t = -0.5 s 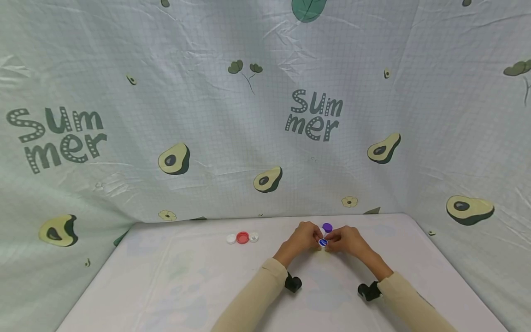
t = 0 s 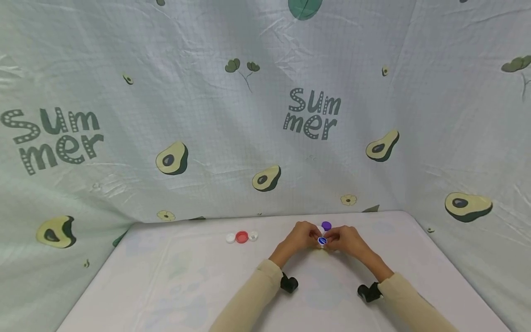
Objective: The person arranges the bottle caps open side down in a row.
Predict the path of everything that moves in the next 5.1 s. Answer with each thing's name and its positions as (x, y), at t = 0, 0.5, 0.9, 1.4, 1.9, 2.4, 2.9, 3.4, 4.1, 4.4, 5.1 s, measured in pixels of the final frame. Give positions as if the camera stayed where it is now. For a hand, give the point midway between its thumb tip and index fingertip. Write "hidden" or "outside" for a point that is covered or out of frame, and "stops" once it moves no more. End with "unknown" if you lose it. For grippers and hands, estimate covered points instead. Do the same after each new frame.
white bottle cap with blue logo: (322, 242) (319, 240) (314, 240) (308, 238) (301, 239) (293, 234) (282, 231) (275, 227) (269, 225) stops
left hand: (317, 242) (315, 241) (309, 241) (303, 239) (297, 240) (288, 238) (279, 233) (269, 227) (263, 227) stops
right hand: (321, 243) (318, 241) (312, 240) (306, 240) (300, 240) (290, 236) (281, 234) (275, 231) (267, 225) stops

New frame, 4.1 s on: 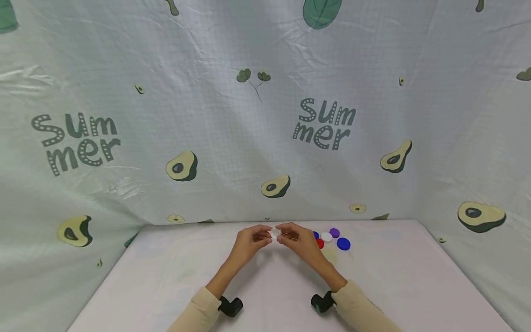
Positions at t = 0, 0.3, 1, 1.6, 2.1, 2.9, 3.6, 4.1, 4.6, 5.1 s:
left hand: (269, 235) (267, 234) (267, 234) (264, 235) (265, 237) (265, 240) (265, 239) (275, 234) (311, 240) (332, 241)
right hand: (274, 234) (271, 233) (270, 235) (267, 235) (268, 237) (269, 240) (270, 238) (303, 230) (327, 240) (346, 241)

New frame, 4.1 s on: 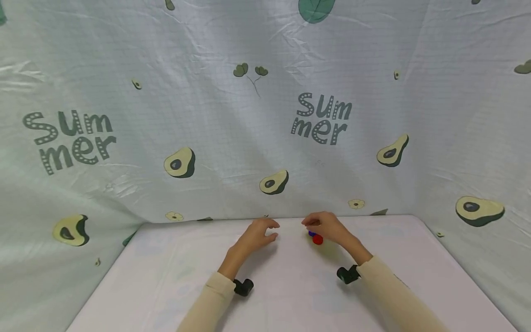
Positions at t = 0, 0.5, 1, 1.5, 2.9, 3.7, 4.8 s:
large blue bottle cap: (343, 241) (343, 241) (343, 241) (343, 241) (342, 234) (334, 231) (320, 224)
left hand: (275, 232) (310, 237) (332, 237) (337, 242) (337, 234) (329, 230) (316, 224)
right hand: (302, 227) (326, 236) (345, 237) (344, 241) (344, 236) (334, 231) (323, 228)

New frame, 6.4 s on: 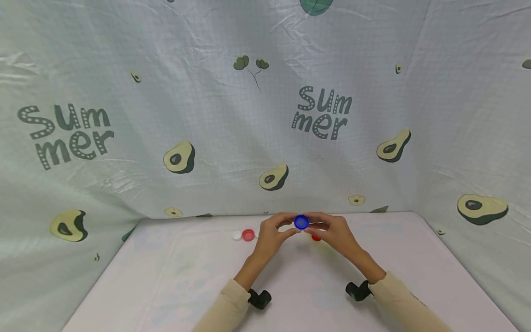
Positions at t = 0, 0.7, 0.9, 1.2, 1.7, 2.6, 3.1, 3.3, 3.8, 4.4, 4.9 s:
large blue bottle cap: (301, 222) (272, 227) (268, 228) (262, 233) (249, 238) (235, 245) stops
left hand: (295, 223) (267, 228) (262, 229) (255, 233) (243, 239) (229, 247) (228, 247) (227, 248) (238, 243) (293, 237) (310, 235)
right hand: (302, 224) (272, 228) (267, 228) (260, 232) (247, 238) (235, 246) (234, 247) (236, 246) (262, 237) (317, 236) (320, 238)

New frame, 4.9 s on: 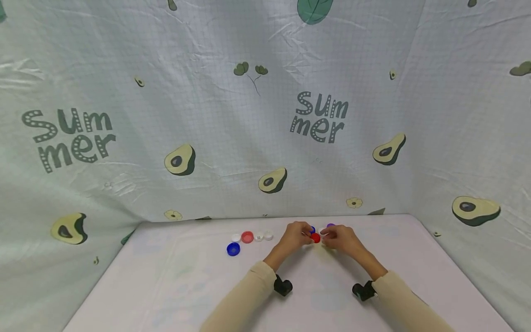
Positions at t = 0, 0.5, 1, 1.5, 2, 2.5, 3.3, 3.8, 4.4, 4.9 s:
small red bottle cap: (315, 238) (317, 241) (317, 241) (316, 240) (317, 238) (314, 235) (308, 231) (300, 229) (286, 230) (277, 239)
left hand: (309, 237) (311, 242) (311, 243) (311, 240) (312, 238) (309, 236) (301, 230) (294, 232) (281, 232) (272, 242)
right hand: (319, 239) (317, 243) (317, 244) (316, 242) (316, 240) (313, 237) (305, 232) (298, 230) (283, 232) (276, 239)

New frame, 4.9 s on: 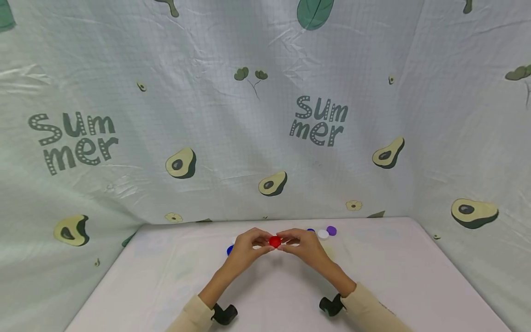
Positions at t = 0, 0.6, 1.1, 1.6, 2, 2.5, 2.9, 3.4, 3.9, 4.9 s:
small red bottle cap: (275, 242) (257, 241) (250, 239) (247, 245) (247, 247) stops
left hand: (270, 244) (252, 242) (244, 240) (241, 246) (240, 247) (240, 249) (240, 251) (244, 247) (282, 235) (307, 233)
right hand: (274, 242) (257, 242) (249, 240) (247, 245) (247, 247) (247, 248) (247, 249) (253, 246) (292, 234) (310, 234)

